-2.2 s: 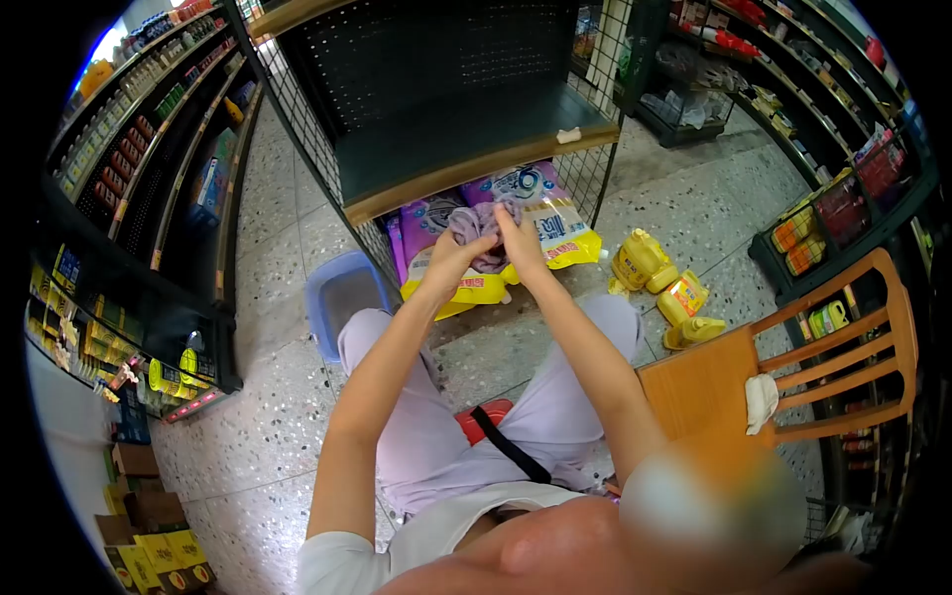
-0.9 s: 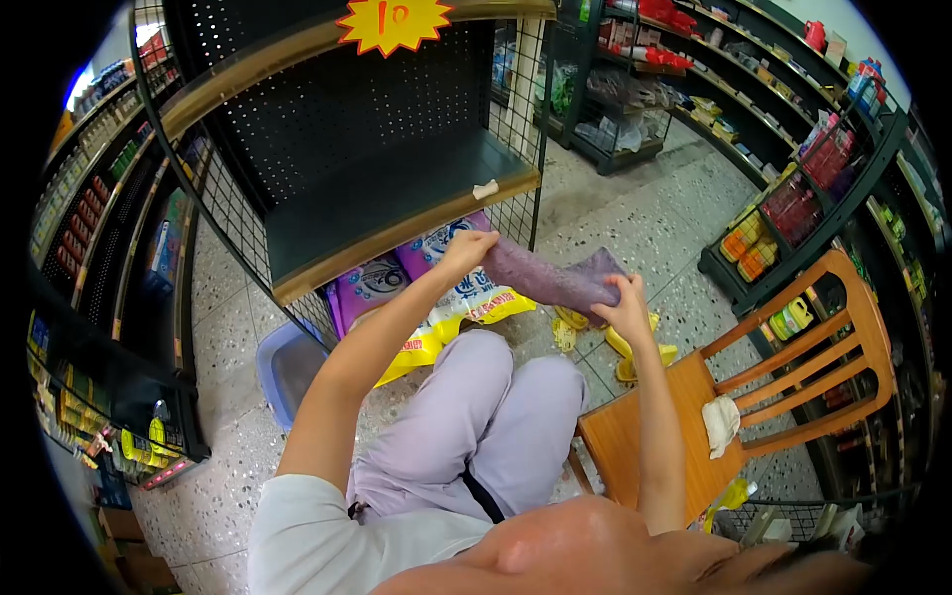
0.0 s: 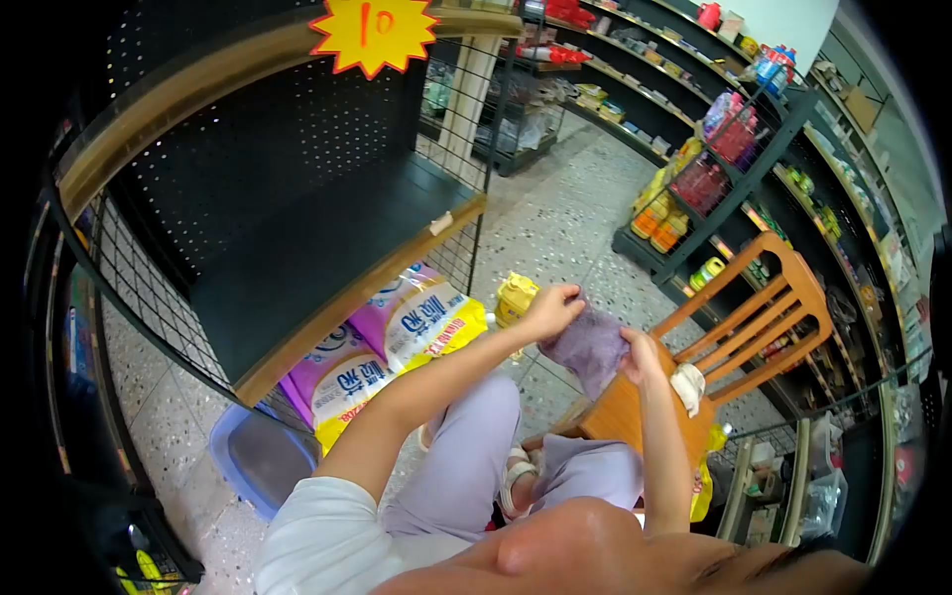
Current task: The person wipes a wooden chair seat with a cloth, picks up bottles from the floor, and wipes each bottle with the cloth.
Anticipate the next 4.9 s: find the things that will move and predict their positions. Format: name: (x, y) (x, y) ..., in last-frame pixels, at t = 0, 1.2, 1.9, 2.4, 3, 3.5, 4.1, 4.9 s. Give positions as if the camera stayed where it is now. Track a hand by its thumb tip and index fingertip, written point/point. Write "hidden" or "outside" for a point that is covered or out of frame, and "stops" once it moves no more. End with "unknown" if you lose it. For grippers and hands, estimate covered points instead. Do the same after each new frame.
purple cloth: (586, 345) (658, 436) (650, 436) (650, 436) (649, 430) (649, 412) stops
yellow detergent jug: (515, 300) (515, 300) (515, 300) (515, 300) (515, 300) (515, 300) (510, 307) (635, 348)
left hand: (583, 304)/(579, 293) (631, 427)/(631, 425) (607, 417)/(608, 413) (604, 399)/(605, 399) (565, 367)/(568, 365) (543, 313)/(537, 316) (525, 300)/(524, 303) (646, 339)/(642, 339)
right hand: (620, 328)/(610, 323) (633, 443)/(646, 426) (629, 444)/(644, 424) (629, 443)/(644, 423) (630, 431)/(645, 414) (631, 409)/(649, 394) (630, 409)/(648, 394) (641, 413)/(651, 403)

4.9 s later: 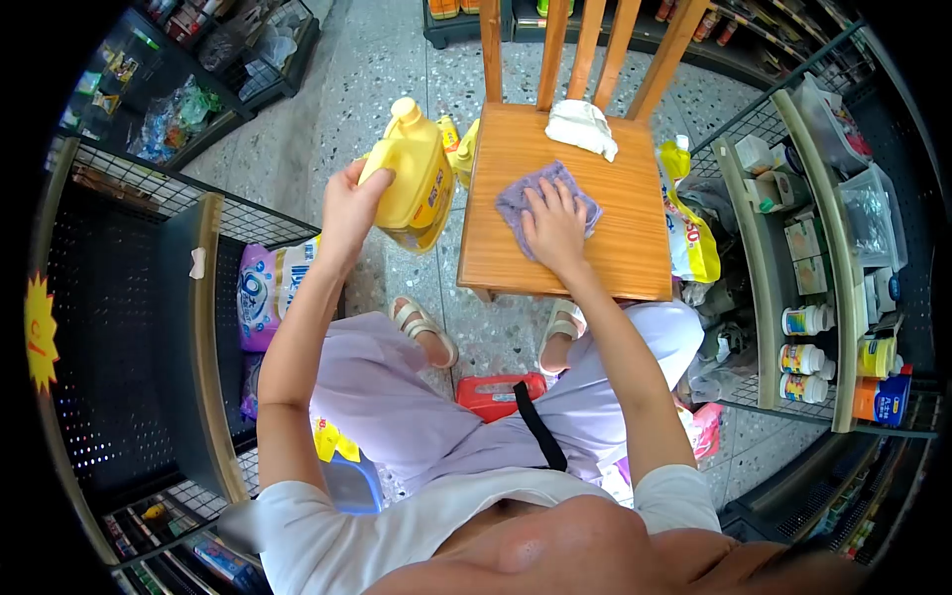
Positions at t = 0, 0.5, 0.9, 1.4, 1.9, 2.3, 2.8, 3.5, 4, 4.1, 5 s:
purple cloth: (547, 207) (630, 225) stops
yellow detergent jug: (409, 178) (548, 152) (613, 124) stops
yellow detergent jug: (466, 152) (466, 152) (466, 152) (466, 152) (467, 145) (478, 148) (449, 158) (493, 109) (527, 102) (527, 94) (520, 101)
left hand: (390, 170)/(398, 166) (543, 132)/(544, 130) (611, 97)/(606, 95) (468, 113)/(468, 114) (460, 161)/(451, 158) (482, 138)/(467, 138) (446, 141)/(432, 146) (491, 82)/(467, 77) (552, 59)/(525, 56) (551, 60)/(518, 58) (384, 205)/(369, 195)
right hand: (526, 214)/(532, 192) (614, 224)/(623, 205) (608, 222)/(620, 204) (566, 218)/(573, 195) (482, 158)/(480, 147) (481, 155)/(480, 145) (481, 155)/(481, 149) (476, 198)/(512, 143) (502, 185)/(532, 134) (496, 190)/(521, 142) (488, 208)/(490, 191)

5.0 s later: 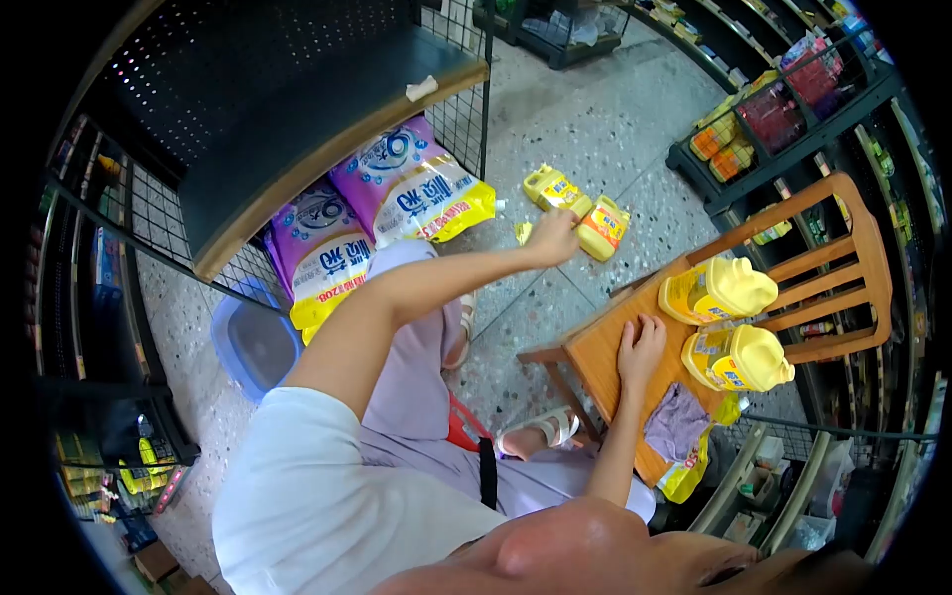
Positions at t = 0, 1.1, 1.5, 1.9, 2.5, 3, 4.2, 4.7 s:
purple cloth: (675, 422) (675, 422) (675, 422) (675, 422) (675, 422) (675, 422) (672, 449) (664, 444)
yellow detergent jug: (553, 190) (553, 190) (562, 194) (569, 193) (595, 233) (684, 343) (728, 398) (721, 402)
left hand: (576, 240)/(574, 221) (532, 189)/(522, 195) (533, 182)/(531, 186) (550, 192)/(549, 191) (568, 219)/(576, 215) (677, 321)/(690, 316) (720, 369)/(735, 348) (576, 248)/(577, 241)
right hand: (631, 325)/(643, 317) (619, 290)/(629, 281) (617, 293)/(625, 282) (620, 288)/(627, 281) (616, 292)/(628, 285) (645, 367)/(706, 368) (648, 412)/(673, 416) (584, 260)/(600, 248)

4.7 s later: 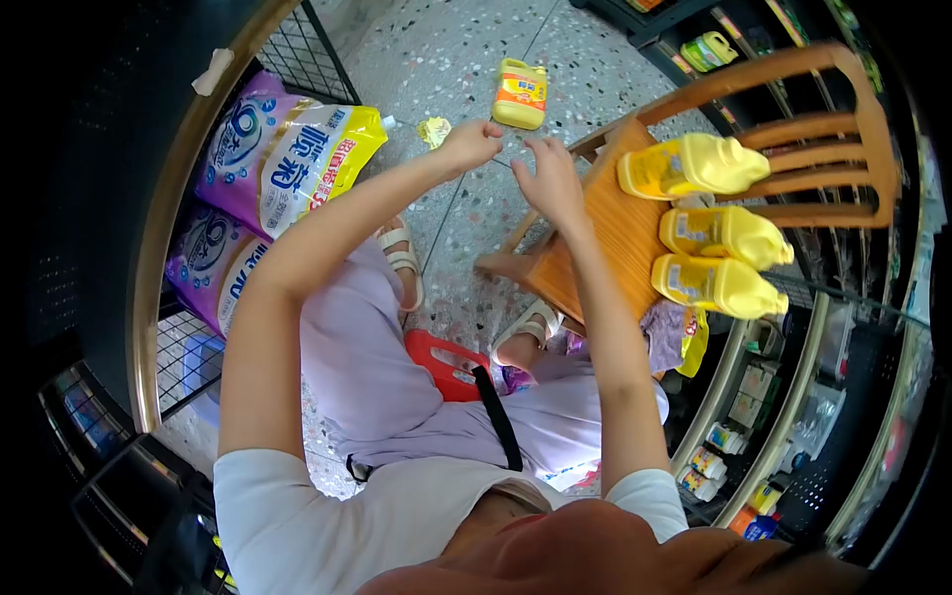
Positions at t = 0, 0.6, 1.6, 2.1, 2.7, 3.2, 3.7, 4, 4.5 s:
yellow jug with orange label: (521, 94) (521, 94) (490, 144) (480, 165) (483, 195) (469, 232) (524, 237) (651, 277) (669, 299)
left hand: (498, 147)/(497, 137) (449, 123)/(450, 120) (456, 145)/(447, 144) (471, 140)/(467, 135) (472, 186)/(478, 174) (488, 216)/(485, 209) (546, 246)/(539, 232) (695, 302)/(692, 278) (709, 322)/(709, 304)
right hand: (516, 166)/(530, 142) (502, 129)/(519, 111) (460, 190)/(484, 166) (451, 209)/(458, 190) (492, 174)/(493, 166) (518, 225)/(517, 208) (592, 306)/(588, 289) (636, 341)/(638, 327) (661, 323)/(681, 319)

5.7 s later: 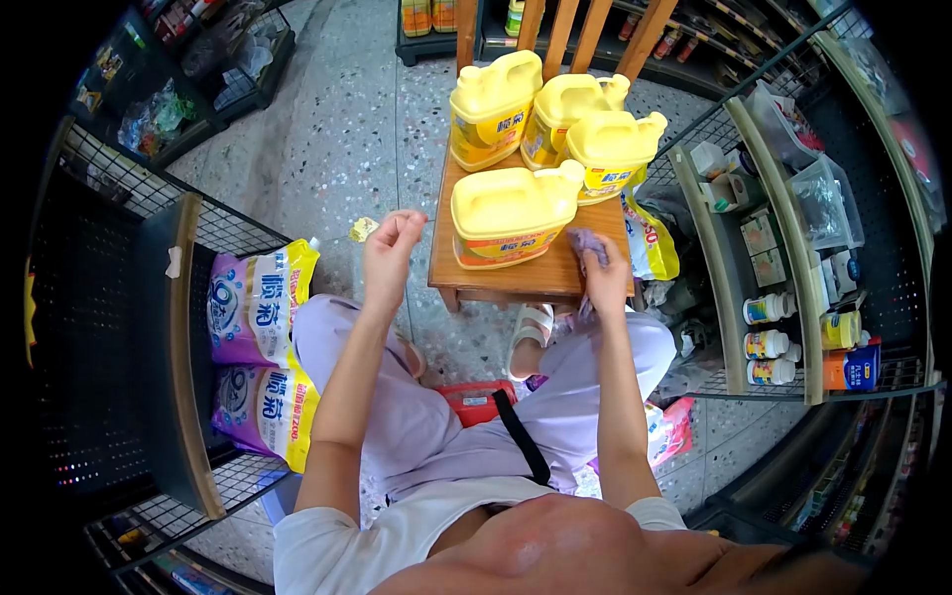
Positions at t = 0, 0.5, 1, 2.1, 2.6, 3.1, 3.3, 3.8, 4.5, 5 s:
purple cloth: (589, 250) (535, 233) (534, 218) (499, 251) (505, 253) (548, 254) (519, 242) (536, 230) (503, 249) (508, 255)
left hand: (421, 226)/(420, 212) (481, 258)/(451, 190) (486, 256)/(467, 214) stops
right hand: (587, 252)/(591, 236) (533, 255)/(539, 230) (517, 231)/(528, 195) (488, 254)/(494, 219) (497, 260)/(500, 232) (529, 260)/(539, 232) (505, 251)/(511, 216) (532, 242)/(532, 203) (489, 235)/(503, 211) (494, 267)/(496, 235)

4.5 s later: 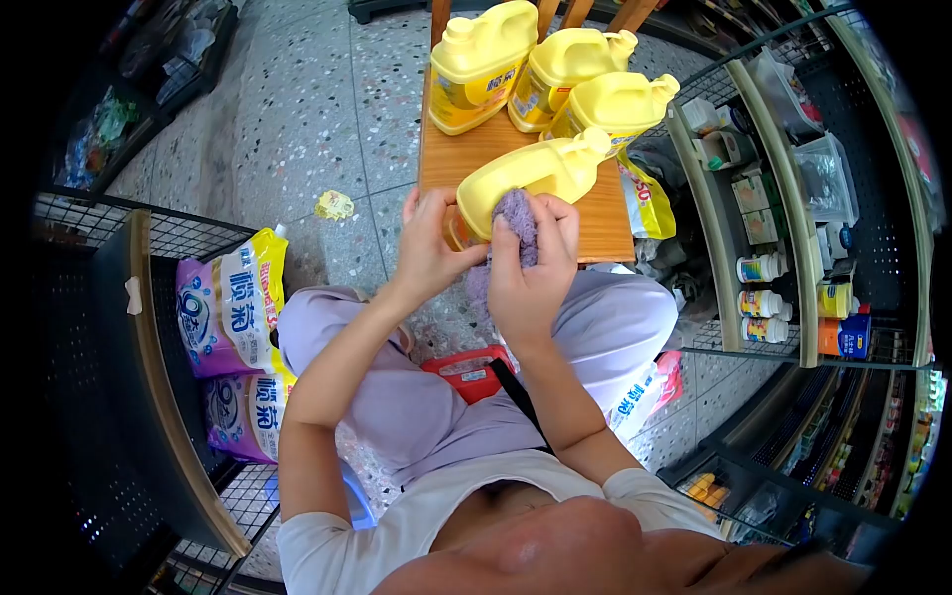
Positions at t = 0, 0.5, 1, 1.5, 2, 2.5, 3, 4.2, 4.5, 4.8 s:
purple cloth: (510, 231) (511, 236) (501, 253) (488, 244) (487, 227) (520, 179) (564, 168) (588, 187) (570, 177) (574, 187)
right hand: (505, 225)/(519, 196) (508, 258)/(512, 224) (498, 274)/(498, 244) (468, 257)/(463, 225) (483, 250)/(474, 208) (523, 208)/(524, 164) (562, 188)/(565, 151) (585, 209)/(594, 176) (570, 196)/(580, 165) (570, 204)/(582, 170)

